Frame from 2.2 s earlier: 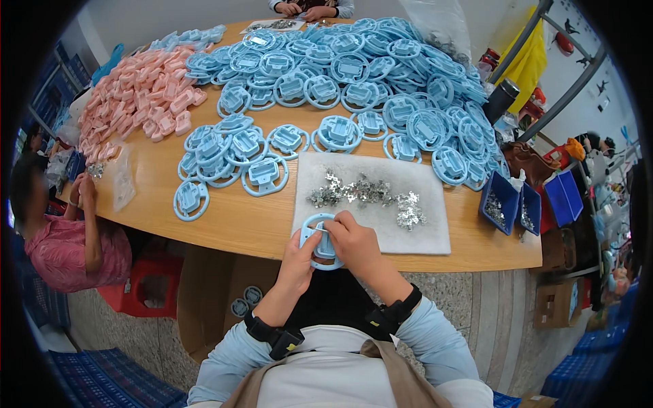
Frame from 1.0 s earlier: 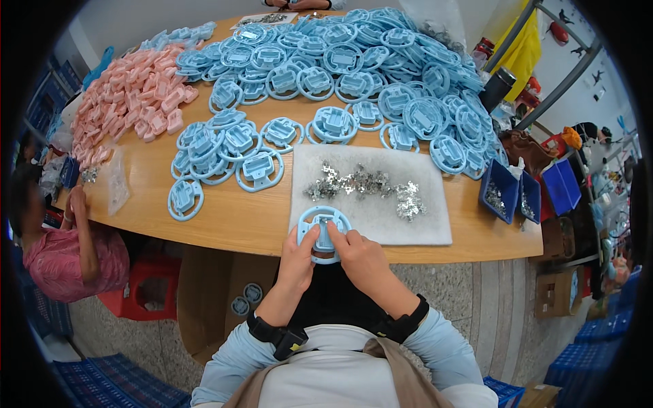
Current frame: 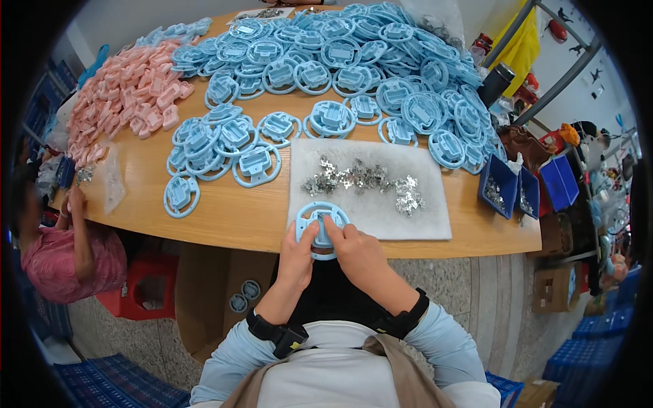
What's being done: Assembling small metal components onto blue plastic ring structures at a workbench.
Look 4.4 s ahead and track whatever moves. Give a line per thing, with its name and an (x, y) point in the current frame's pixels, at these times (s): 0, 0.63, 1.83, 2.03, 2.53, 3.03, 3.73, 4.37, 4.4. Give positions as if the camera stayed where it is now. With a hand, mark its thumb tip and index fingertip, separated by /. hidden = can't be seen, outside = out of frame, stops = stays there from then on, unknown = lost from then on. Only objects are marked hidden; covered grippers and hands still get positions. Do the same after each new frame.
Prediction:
light blue plastic ring: (321, 231) (319, 238) (316, 230) (316, 230) (315, 236) (315, 238) (289, 251) (211, 273) (211, 273)
thin metal hand tool: hidden (345, 218) (333, 209) (330, 217) (330, 218) hidden hidden (301, 235) (306, 230)
left hand: (314, 221)/(317, 218) (308, 224)/(317, 225) (304, 210)/(312, 212) (306, 211)/(313, 212) (308, 218)/(314, 217) (305, 220)/(309, 220) (279, 243)/(287, 240) (176, 215)/(158, 201) (177, 206)/(158, 189)
right hand: (341, 243)/(331, 218) (343, 226)/(338, 209) (336, 208)/(339, 203) (327, 221)/(329, 215) (328, 229)/(330, 219) (328, 234)/(325, 222) (297, 244)/(301, 218) (300, 241)/(299, 232) (306, 237)/(305, 229)

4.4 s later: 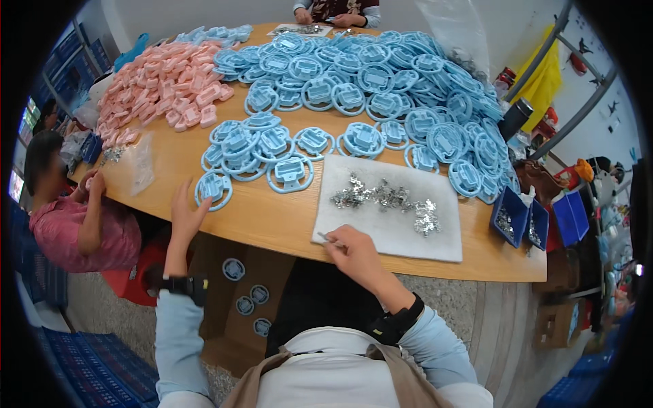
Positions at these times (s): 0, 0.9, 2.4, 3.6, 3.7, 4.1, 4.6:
light blue plastic ring: (213, 190) (353, 247) (325, 239) (346, 249) (344, 258) (333, 248) (334, 239)
thin metal hand tool: (330, 240) (388, 215) (381, 231) (390, 225) (389, 226) (366, 225) (376, 230)
left hand: (206, 202)/(189, 183) (353, 269)/(356, 229) (328, 259)/(319, 220) (344, 270)/(341, 231) (342, 278)/(341, 239) (334, 269)/(328, 229) (334, 258)/(329, 221)
right hand: (328, 246)/(328, 239) (377, 220)/(377, 212) (380, 236)/(379, 231) (385, 232)/(387, 225) (383, 231)/(385, 223) (361, 230)/(364, 225) (375, 237)/(374, 230)

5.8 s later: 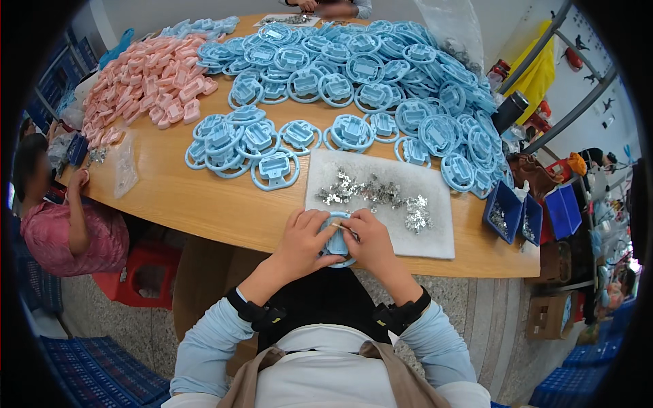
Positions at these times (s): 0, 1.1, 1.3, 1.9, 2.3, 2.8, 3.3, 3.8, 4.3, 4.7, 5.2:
light blue plastic ring: (335, 240) (334, 258) (335, 258) (330, 259) (314, 238) (318, 241) (321, 248) (323, 251) (324, 252) (332, 253) (335, 260)
thin metal hand tool: (347, 231) (378, 234) (377, 236) (372, 209) (361, 215) (345, 236) (341, 236) (343, 245) (357, 238) (370, 232) (390, 216)
left hand: (337, 257)/(336, 225) (334, 247)/(334, 232) (330, 249)/(335, 246) (322, 253)/(329, 244) (307, 232)/(308, 228) (313, 239)/(312, 229) (317, 242)/(316, 236) (325, 252)/(322, 237) (325, 253)/(320, 237) (321, 246)/(329, 241) (331, 246)/(338, 248)
right hand: (345, 233)/(343, 224) (345, 247)/(346, 230) (345, 250)/(349, 233) (355, 228)/(353, 218) (360, 217)/(358, 214) (339, 237)/(340, 231) (338, 238)/(339, 232) (337, 248)/(340, 240) (339, 248)/(345, 233) (343, 247)/(351, 227) (360, 247)/(363, 230)

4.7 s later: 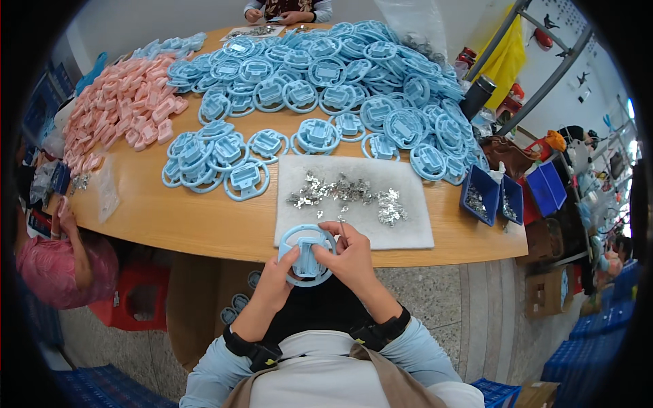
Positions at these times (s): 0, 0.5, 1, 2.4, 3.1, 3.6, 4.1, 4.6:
light blue plastic ring: (307, 255) (311, 262) (293, 249) (304, 250) (307, 246) (306, 247) (286, 260) (218, 291)
thin metal hand tool: (342, 231) (363, 213) (378, 200) hidden hidden hidden hidden hidden
left hand: (296, 249)/(304, 243) (305, 248)/(313, 250) (278, 229)/(289, 227) (297, 234)/(304, 232) unknown
right hand: (317, 248)/(323, 228) (334, 246)/(336, 230) (379, 205)/(382, 206) (314, 248)/(309, 233) (328, 258)/(312, 236) (315, 256)/(310, 234) (306, 245)/(298, 228) (241, 229)/(244, 215)

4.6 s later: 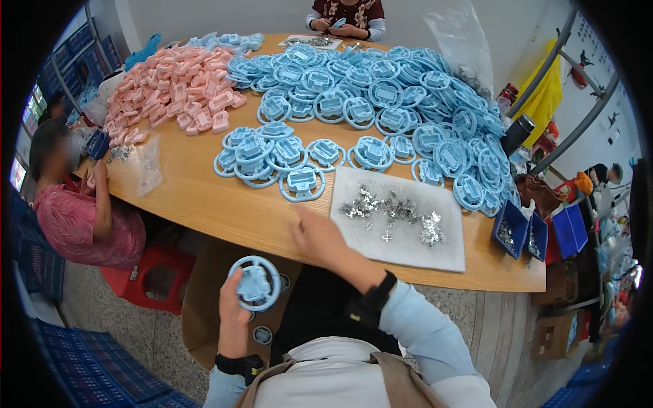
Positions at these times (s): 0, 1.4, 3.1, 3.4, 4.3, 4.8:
light blue plastic ring: (302, 183) (338, 244) stops
left hand: (239, 272)/(245, 267) (341, 218)/(338, 202) (335, 250)/(328, 230) (335, 251)/(329, 231) (347, 258)/(333, 224) (341, 242)/(340, 229)
right hand: (292, 228)/(297, 215) (391, 239)/(393, 235) (342, 235)/(340, 229) (342, 233)/(341, 229) (345, 228)/(348, 216) (354, 235)/(357, 218)

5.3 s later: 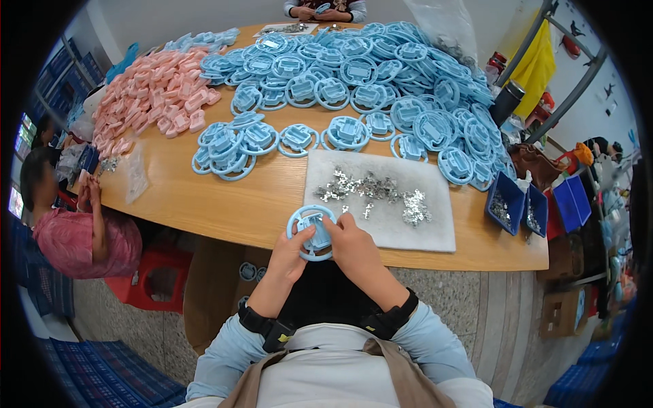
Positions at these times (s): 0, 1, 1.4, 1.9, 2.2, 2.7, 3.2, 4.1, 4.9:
light blue plastic ring: (312, 233) (316, 238) (310, 243) (315, 241) (326, 240) stops
thin metal hand tool: hidden (415, 207) (407, 211) (382, 222) (382, 222) (334, 214) (333, 225) (331, 224) (324, 233)
left hand: (313, 227)/(311, 215) (310, 234)/(312, 225) (302, 235)/(304, 229) (308, 237)/(309, 226) (323, 236)/(321, 224) (321, 232)/(323, 222) stops
right hand: (335, 238)/(327, 220) (413, 208)/(414, 207) (402, 210)/(404, 208) (382, 227)/(382, 223) (378, 229)/(379, 226) (332, 226)/(336, 221) (330, 228)/(330, 224) (328, 227)/(330, 223) (331, 234)/(325, 226)

